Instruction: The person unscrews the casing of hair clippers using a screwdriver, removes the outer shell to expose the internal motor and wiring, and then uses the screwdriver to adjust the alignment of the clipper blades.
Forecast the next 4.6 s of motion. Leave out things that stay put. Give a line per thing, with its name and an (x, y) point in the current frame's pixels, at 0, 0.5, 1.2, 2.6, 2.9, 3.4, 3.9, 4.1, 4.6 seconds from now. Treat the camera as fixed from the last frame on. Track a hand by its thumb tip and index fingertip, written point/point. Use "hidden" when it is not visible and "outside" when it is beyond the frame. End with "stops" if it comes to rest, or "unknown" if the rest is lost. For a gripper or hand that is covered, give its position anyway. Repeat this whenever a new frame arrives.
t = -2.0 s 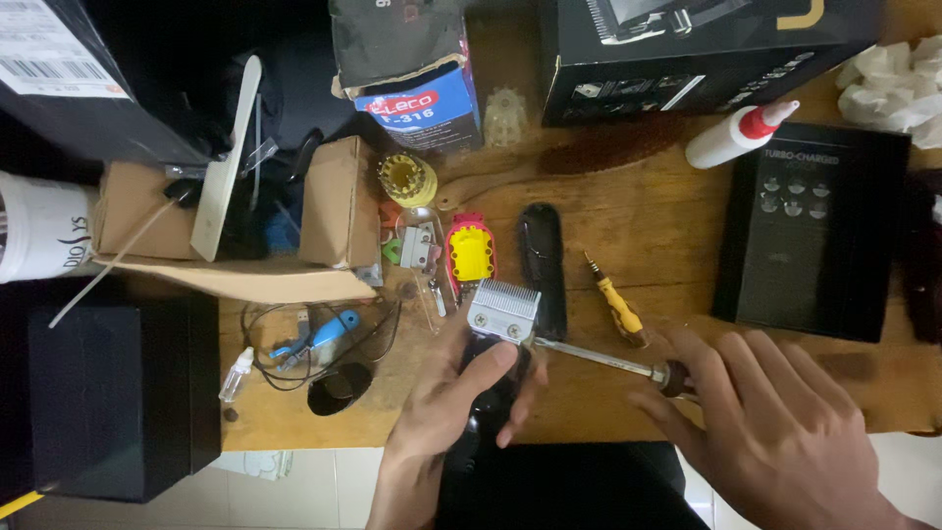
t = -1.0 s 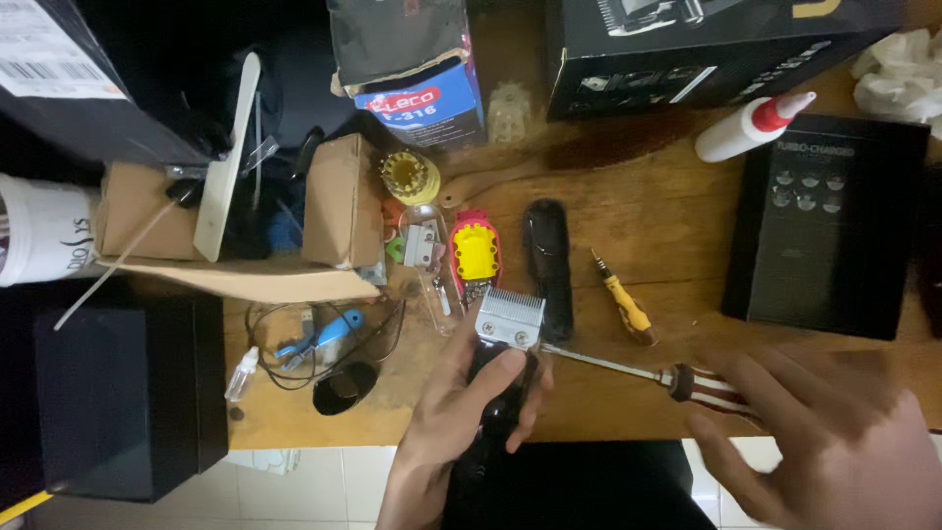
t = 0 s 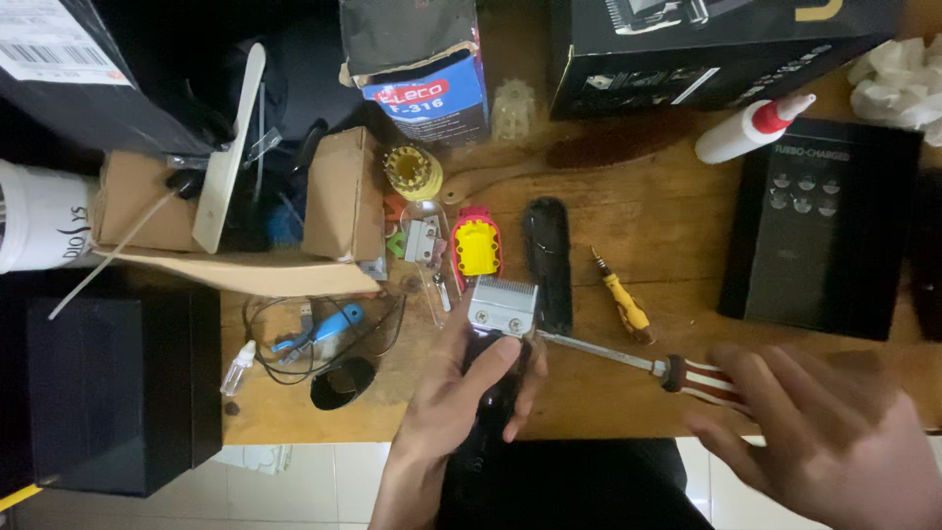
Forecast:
black hair clipper with silver blade: (495, 365) (496, 366) (497, 367) (477, 401) (496, 400) (492, 385) (495, 380) (499, 376) (503, 381)
large screwdriver with red and white striped handle: (677, 374) (680, 372) (681, 376) (657, 335) (702, 381) (696, 370) (692, 379) (696, 380) (702, 386)
small clipper adjustment lever: hidden hidden hidden hidden (539, 381) (534, 367) (539, 360) (542, 358) (546, 363)
left hand: (508, 343)/(514, 296) (510, 340)/(517, 299) (509, 344)/(517, 313) (481, 389)/(436, 290) (511, 371)/(519, 324) (503, 353)/(516, 321) (504, 349)/(514, 319) (507, 346)/(519, 317) (514, 351)/(525, 322)
right hand: (702, 414)/(729, 369) (710, 403)/(741, 371) (720, 419)/(745, 368) (701, 346)/(718, 299) (752, 429)/(769, 373) (745, 408)/(771, 361) (755, 418)/(770, 374) (746, 435)/(770, 382) (755, 425)/(783, 374)

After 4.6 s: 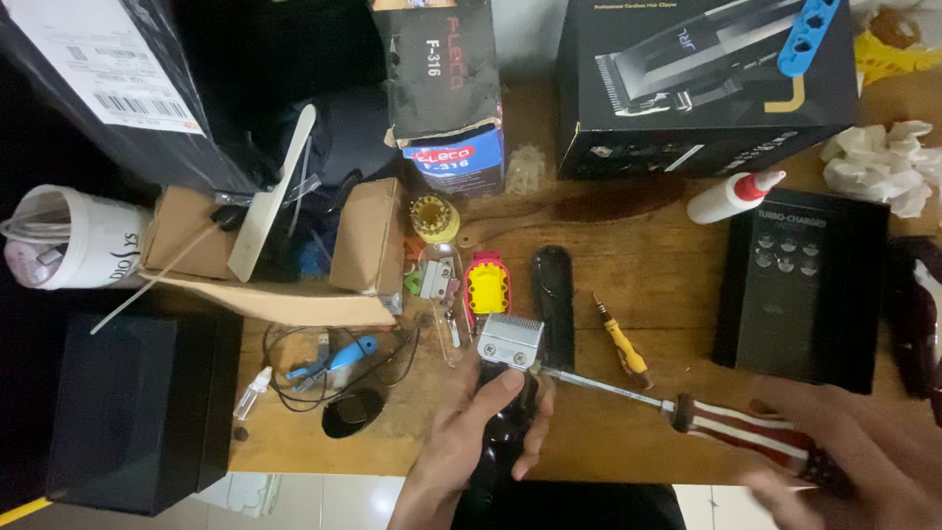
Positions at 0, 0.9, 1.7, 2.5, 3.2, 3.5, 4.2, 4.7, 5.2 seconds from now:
large screwdriver with red and white striped handle: (686, 412) (704, 409) (704, 411) (699, 403) (697, 403) (699, 402) (711, 409) stops
left hand: (514, 370)/(525, 346) (514, 368)/(525, 344) (513, 369)/(524, 342) (521, 382)/(525, 338) (520, 377)/(529, 343) (519, 381)/(524, 334) stops
right hand: (733, 450)/(757, 402) (758, 436)/(769, 411) (741, 456)/(774, 393) (730, 447)/(741, 386) (734, 456)/(739, 384) (729, 443)/(744, 384) (755, 433)/(757, 394) (764, 430)/(772, 406) (743, 454)/(756, 400)

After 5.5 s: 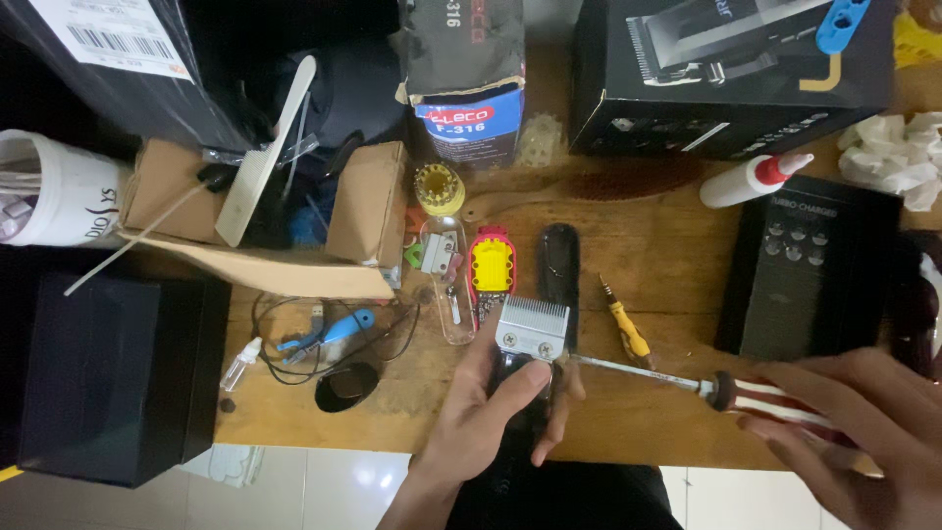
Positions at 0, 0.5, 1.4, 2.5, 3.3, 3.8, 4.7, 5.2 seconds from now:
black hair clipper with silver blade: (524, 389) (527, 386) (548, 394) (477, 377) (495, 364) (515, 374) (793, 210) (769, 232)
large screwdriver with red and white striped handle: (721, 392) (722, 390) (707, 355) (663, 269) (598, 271) (685, 402) outside outside
small clipper adjustment lever: (568, 371) (570, 366) (586, 369) (585, 283) (552, 288) (560, 288) hidden hidden
left hand: (540, 363)/(549, 316) (542, 358)/(554, 305) (564, 369)/(569, 336) (468, 329)/(486, 302) (500, 328)/(494, 277) (516, 351)/(513, 315) (838, 132)/(796, 156) (851, 121)/(812, 176)
right hand: (759, 430)/(767, 372) (758, 427)/(765, 389) (606, 392)/(651, 394) (600, 298)/(627, 311) (575, 285)/(599, 284) (686, 413)/(677, 408) outside outside

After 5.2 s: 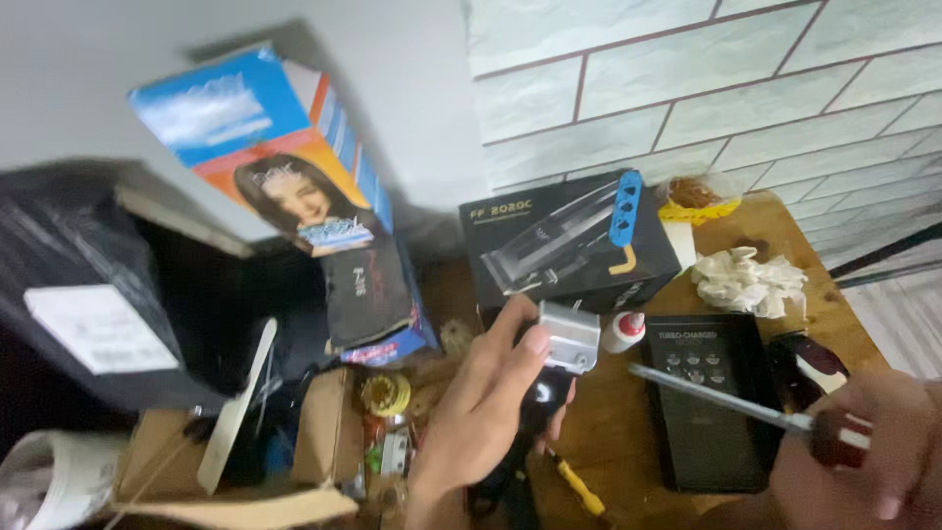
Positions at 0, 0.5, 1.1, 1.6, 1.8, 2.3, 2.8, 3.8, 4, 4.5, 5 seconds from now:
black hair clipper with silver blade: (540, 395) (554, 362) (543, 356) (544, 338) (546, 344) (555, 348) stops
large screwdriver with red and white striped handle: (802, 424) (782, 412) (727, 379) (711, 340) (720, 356) (731, 371) (734, 370) (728, 326) stops
left hand: (546, 330)/(563, 352) (550, 309)/(567, 336) (537, 306)/(557, 329) (546, 311)/(554, 316) (550, 314)/(555, 316) (556, 317)/(564, 327) (557, 318)/(563, 331) (557, 307)/(567, 318) stops
right hand: (845, 383)/(857, 418) (865, 412)/(859, 442) (874, 398)/(859, 455) (858, 337)/(839, 375) (891, 333)/(855, 398) (853, 403)/(855, 460) (882, 352)/(864, 419) (887, 277)/(837, 350) (903, 275)/(848, 348) (903, 285)/(863, 358) (911, 270)/(872, 338)

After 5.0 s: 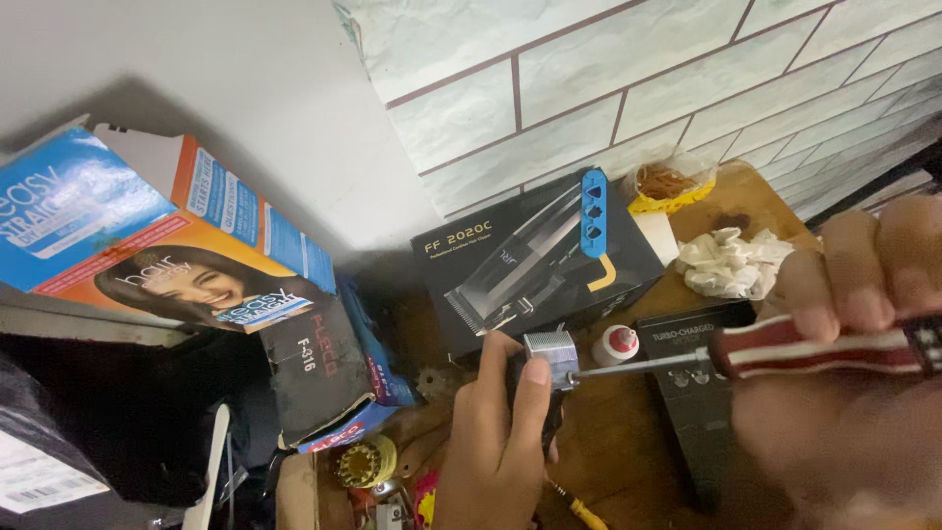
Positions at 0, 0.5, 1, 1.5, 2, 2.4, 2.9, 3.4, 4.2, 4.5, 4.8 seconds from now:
black hair clipper with silver blade: (548, 395) (550, 396) (554, 395) (480, 459) (483, 481) (473, 476) (509, 489) (518, 460) (538, 429) (535, 426) (544, 419)
large screwdriver with red and white striped handle: (742, 352) (747, 354) (749, 349) (633, 365) (598, 409) (595, 408) (755, 402) (722, 391) (741, 391) (725, 382) (731, 372)
left hand: (539, 357)/(552, 363) (541, 358)/(554, 364) (546, 356)/(554, 370) (474, 449)/(439, 418) (496, 464)/(457, 452) (476, 457)/(435, 437) (512, 403)/(521, 429) (509, 378)/(526, 417) (529, 369)/(526, 407) (530, 368)/(530, 401) (535, 367)/(537, 398)
right hand: outside/(909, 352) outside/(897, 348) outside/(861, 352) (788, 311)/(698, 352) (711, 341)/(636, 372) (700, 347)/(633, 373) (938, 395)/(891, 397) (847, 405)/(817, 378) (831, 420)/(807, 406) (829, 405)/(820, 390) (853, 398)/(851, 401)

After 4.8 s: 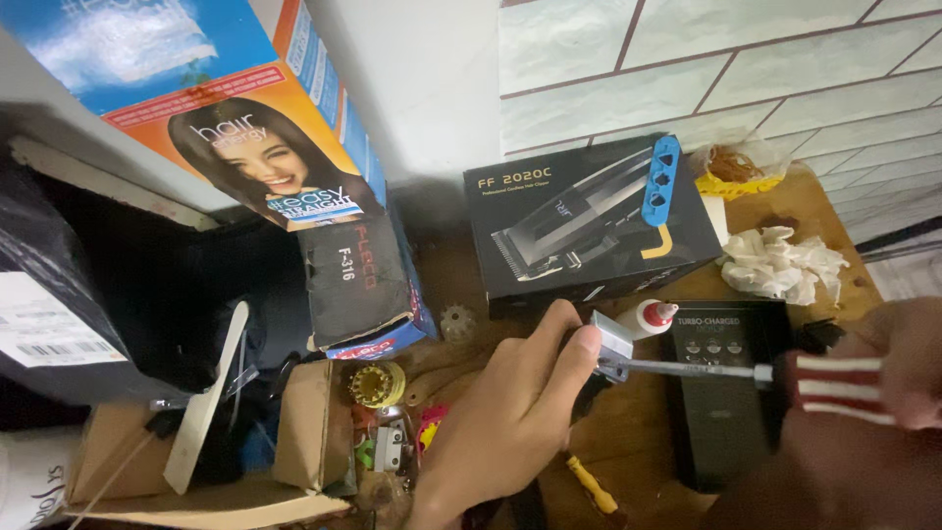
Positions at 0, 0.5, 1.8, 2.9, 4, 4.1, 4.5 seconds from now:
black hair clipper with silver blade: (587, 387) (593, 392) (602, 387) (614, 388) (602, 410) stops
large screwdriver with red and white striped handle: (787, 377) (781, 376) (796, 350) (806, 357) (836, 375) stops
left hand: (590, 331)/(579, 365) (590, 330)/(579, 368) (603, 331)/(594, 369) (610, 333)/(605, 366) (634, 344)/(636, 365) stops
right hand: (929, 424)/(922, 427) outside (939, 339)/(940, 367) outside outside outside outside/(940, 380)

